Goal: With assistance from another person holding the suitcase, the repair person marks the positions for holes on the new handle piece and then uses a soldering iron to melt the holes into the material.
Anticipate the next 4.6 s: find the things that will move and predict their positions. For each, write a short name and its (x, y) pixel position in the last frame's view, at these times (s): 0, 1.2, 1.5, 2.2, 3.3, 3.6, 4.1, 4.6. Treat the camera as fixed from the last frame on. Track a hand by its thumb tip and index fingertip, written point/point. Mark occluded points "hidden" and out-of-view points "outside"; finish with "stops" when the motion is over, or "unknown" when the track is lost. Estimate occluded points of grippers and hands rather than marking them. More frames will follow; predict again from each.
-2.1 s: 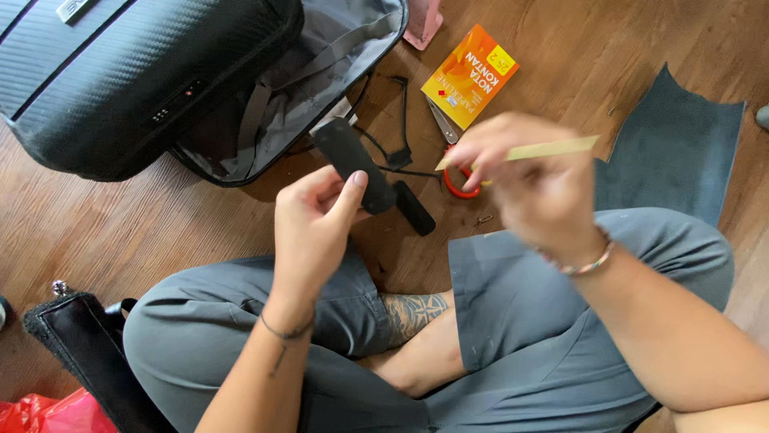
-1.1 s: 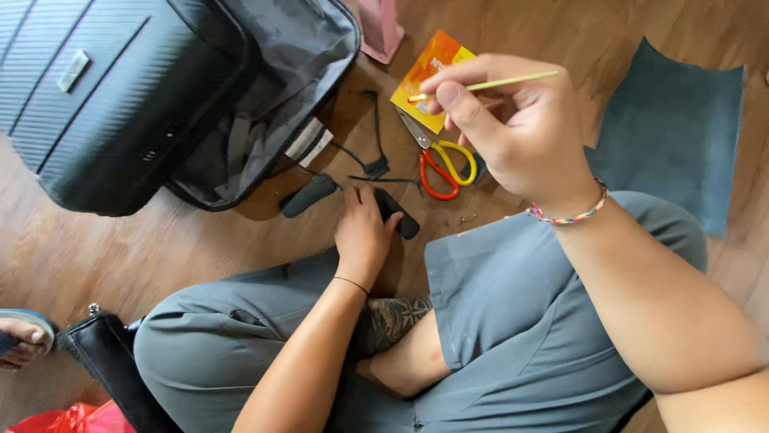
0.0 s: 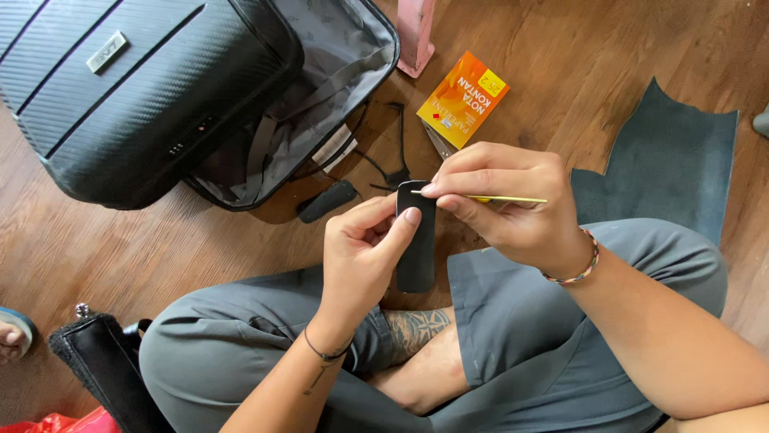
thin wooden stick: (479, 196) (477, 197) (476, 197) (475, 197) (477, 199) (474, 201) (474, 202) (500, 186)
left hand: (416, 210)/(427, 199) (419, 216)/(429, 202) (420, 216)/(428, 202) (421, 216)/(428, 202) (420, 217)/(428, 205) (418, 216)/(428, 210) (418, 217)/(427, 211) (402, 208)/(410, 196)
right hand: (442, 201)/(428, 192) (439, 198)/(426, 195) (436, 198)/(425, 193) (437, 198)/(425, 195) (438, 198)/(427, 195) (436, 202)/(422, 196) (435, 203)/(425, 198) (462, 187)/(449, 186)

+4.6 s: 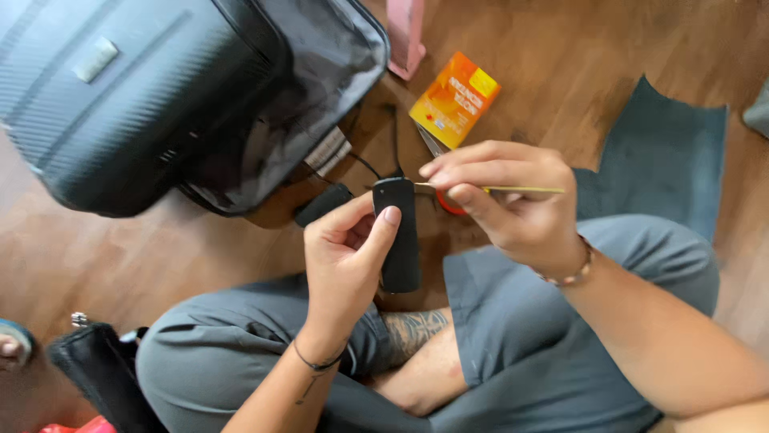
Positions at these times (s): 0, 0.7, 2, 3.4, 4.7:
black rounded handle strip: (398, 235) (401, 236) (404, 237) (363, 187) (388, 212)
thin wooden stick: (490, 188) (477, 204) (474, 202) (461, 190) (467, 182)
left hand: (395, 210)/(403, 198) (397, 212)/(404, 197) (401, 212)/(407, 208) (350, 183)/(343, 185) (402, 204)/(406, 184)
right hand: (453, 189)/(440, 188) (437, 200)/(424, 194) (431, 200)/(421, 194) (426, 199)/(416, 178) (435, 185)/(415, 176)

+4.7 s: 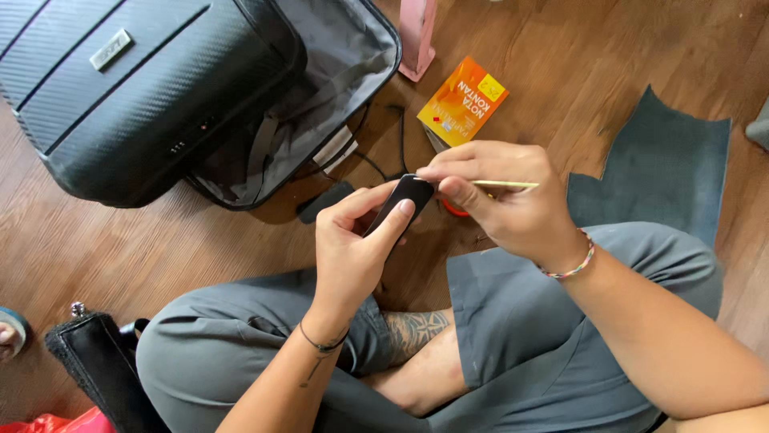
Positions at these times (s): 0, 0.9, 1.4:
right hand: (446, 184)/(425, 175) (429, 192)/(419, 185) (429, 188)/(421, 184)

